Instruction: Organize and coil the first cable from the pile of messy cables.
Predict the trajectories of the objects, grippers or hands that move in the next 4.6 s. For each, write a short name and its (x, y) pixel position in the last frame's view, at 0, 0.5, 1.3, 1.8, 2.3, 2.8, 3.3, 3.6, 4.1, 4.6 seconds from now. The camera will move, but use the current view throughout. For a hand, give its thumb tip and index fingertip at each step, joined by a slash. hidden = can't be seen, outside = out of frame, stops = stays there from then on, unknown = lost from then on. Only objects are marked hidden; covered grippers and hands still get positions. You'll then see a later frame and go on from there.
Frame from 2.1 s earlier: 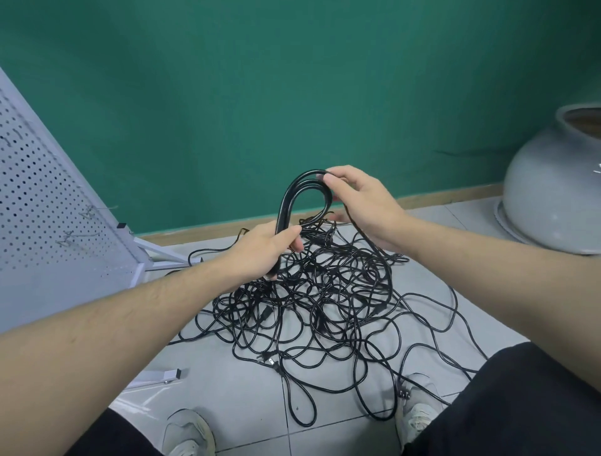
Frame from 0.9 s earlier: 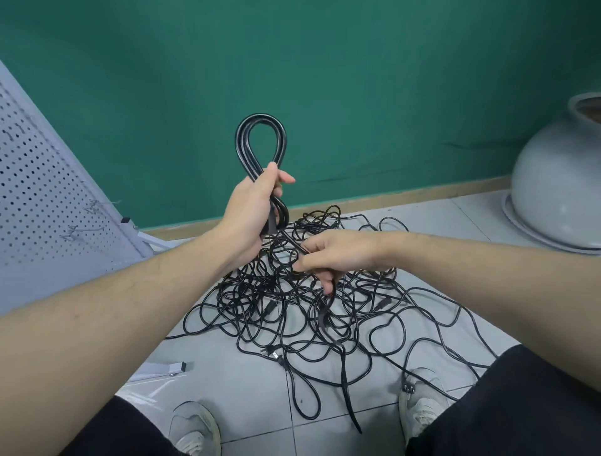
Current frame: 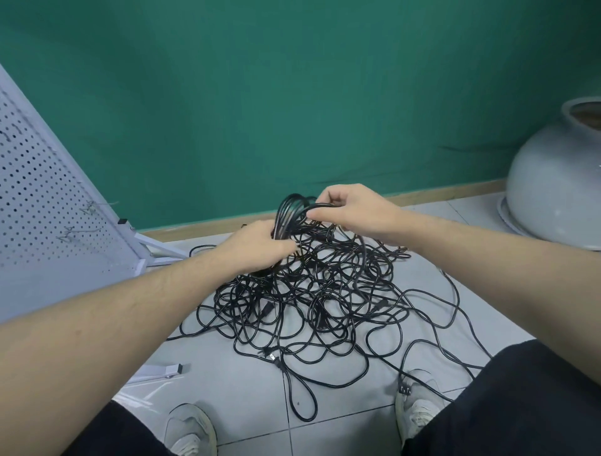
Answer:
thick black power cable: (285, 224) (289, 214) (277, 184) (252, 187) (295, 222) (292, 217) (298, 217) (280, 190) (244, 193) (294, 220)
left hand: (297, 242)/(286, 246) (296, 232)/(308, 241) (289, 210)/(306, 204) (258, 196)/(278, 194) (331, 231)/(303, 245) (305, 241)/(306, 248) (312, 245)/(329, 250) (305, 208)/(322, 208) (265, 200)/(279, 200) (323, 241)/(311, 243)
right hand: (304, 214)/(320, 218) (309, 180)/(326, 197) (303, 222)/(288, 222) (307, 264)/(334, 261) (316, 199)/(339, 208) (323, 166)/(326, 171) (325, 145)/(319, 171) (305, 249)/(295, 253) (320, 256)/(338, 258) (303, 198)/(317, 212)

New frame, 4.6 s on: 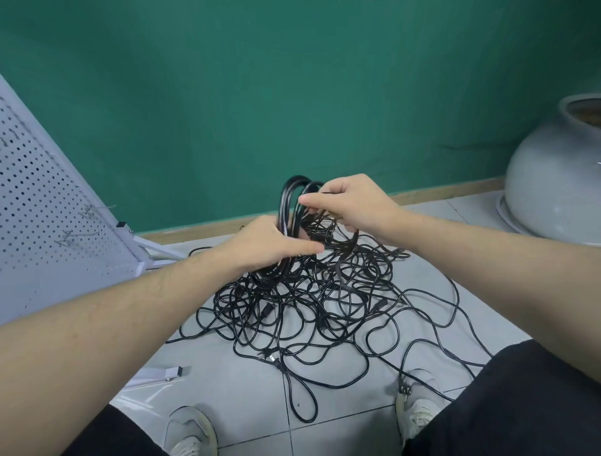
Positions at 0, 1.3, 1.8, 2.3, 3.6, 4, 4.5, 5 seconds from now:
thick black power cable: (290, 221) (298, 210) (263, 185) (258, 202) (291, 213) (284, 208) (307, 208) (270, 180)
left hand: (319, 242)/(307, 244) (316, 230)/(332, 235) (290, 198)/(294, 209) (279, 205)/(284, 222) (312, 224)/(309, 246) (303, 223)/(311, 228) (345, 233)/(333, 246) (292, 169)/(287, 193)
right hand: (298, 198)/(313, 212) (330, 155)/(298, 188) (312, 283)/(335, 284) (306, 202)/(308, 223) (304, 170)/(333, 160) (313, 171)/(308, 176) (311, 147)/(314, 151) (296, 227)/(311, 273)

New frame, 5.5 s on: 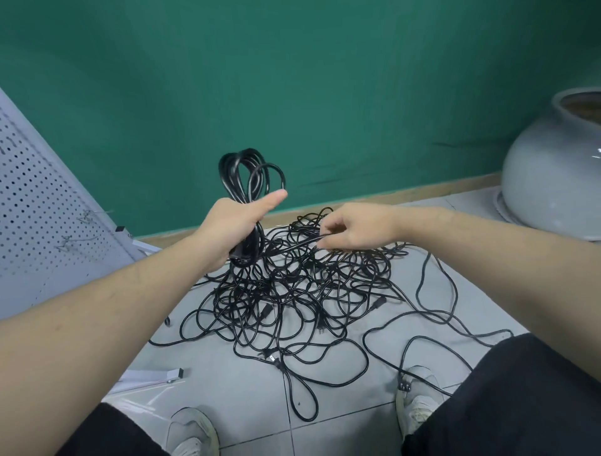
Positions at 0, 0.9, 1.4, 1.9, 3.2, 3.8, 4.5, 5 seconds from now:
thick black power cable: (246, 197) (291, 211) (299, 216) (283, 195) (269, 208) (290, 210) (296, 203) (241, 179)
left hand: (284, 183)/(263, 218) (312, 233)/(315, 230) (319, 249)/(328, 246) (297, 218)/(326, 202) (308, 225)/(294, 233) (316, 225)/(311, 244) (318, 216)/(317, 233) (268, 178)/(281, 191)
right hand: (315, 243)/(337, 245) (306, 167)/(321, 154) (304, 160)/(322, 193) (300, 209)/(302, 257) (329, 227)/(335, 229) (305, 168)/(296, 171) (325, 159)/(300, 190) (319, 204)/(319, 222)

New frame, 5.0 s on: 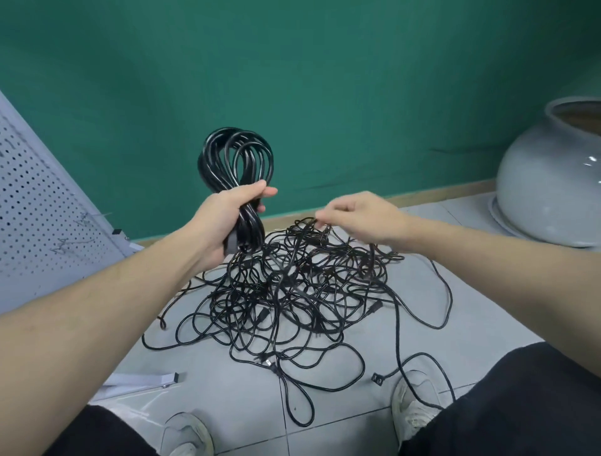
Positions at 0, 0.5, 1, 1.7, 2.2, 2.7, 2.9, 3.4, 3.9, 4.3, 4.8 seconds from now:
thick black power cable: (239, 183) (234, 169) (251, 177) (289, 215) (262, 194) (273, 222) (277, 214) (286, 216) (301, 224) (252, 177) (237, 194)
left hand: (266, 182)/(278, 195) (256, 152)/(273, 158) (281, 174)/(284, 181) (310, 232)/(289, 248) (292, 196)/(285, 221) (288, 248)/(307, 245) (293, 238)/(305, 243) (311, 249)/(305, 248) (320, 246)/(327, 248) (275, 194)/(284, 188) (255, 210)/(271, 205)
right hand: (316, 209)/(316, 227) (306, 232)/(299, 258) (303, 260)/(310, 253) (315, 230)/(329, 228) (328, 223)/(334, 217) (313, 190)/(321, 188) (313, 173)/(323, 183) (311, 164)/(300, 192) (312, 156)/(299, 190) (299, 273)/(324, 296) (316, 206)/(334, 216)

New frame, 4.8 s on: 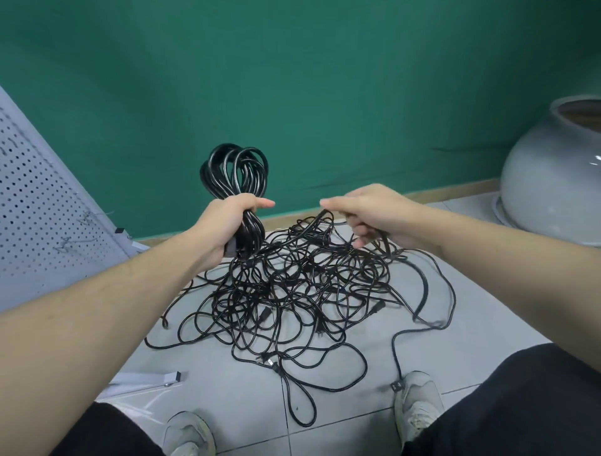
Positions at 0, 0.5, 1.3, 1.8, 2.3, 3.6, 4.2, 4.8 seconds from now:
thick black power cable: (239, 193) (287, 213) (297, 216) (295, 204) (308, 208) (260, 179) (270, 204) (290, 222)
left hand: (258, 209)/(274, 204) (305, 192)/(313, 235) (315, 243)/(330, 250) (297, 215)/(297, 224) (331, 242)/(308, 243) (284, 192)/(295, 172) (281, 232)/(290, 233) (311, 217)/(310, 241)
right hand: (319, 205)/(337, 215) (317, 173)/(316, 190) (298, 173)/(307, 195) (306, 157)/(332, 183) (329, 128)/(352, 164) (283, 228)/(288, 274) (315, 232)/(330, 235) (319, 202)/(329, 203)

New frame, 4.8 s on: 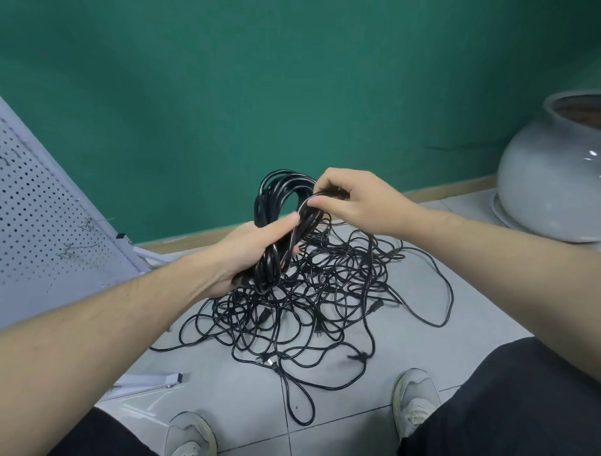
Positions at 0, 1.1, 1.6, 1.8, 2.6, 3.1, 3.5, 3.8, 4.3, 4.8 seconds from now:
thick black power cable: (280, 224) (304, 228) (272, 213) (257, 226) (303, 236) (259, 216) (286, 253) (304, 270) (286, 222) (254, 220)
left hand: (300, 219)/(300, 242) (312, 264)/(291, 231) (260, 188)/(248, 224) (249, 205)/(236, 234) (291, 219)/(300, 212) (249, 196)/(239, 214) (277, 224)/(266, 242) (305, 251)/(277, 256) (269, 205)/(281, 201) (256, 202)/(242, 228)
right hand: (307, 204)/(318, 205) (324, 233)/(321, 236) (297, 247)/(315, 261) (293, 241)/(297, 249) (325, 237)/(330, 244) (302, 249)/(311, 255) (283, 233)/(289, 226) (294, 238)/(303, 236) (308, 232)/(317, 254) (297, 232)/(293, 236)

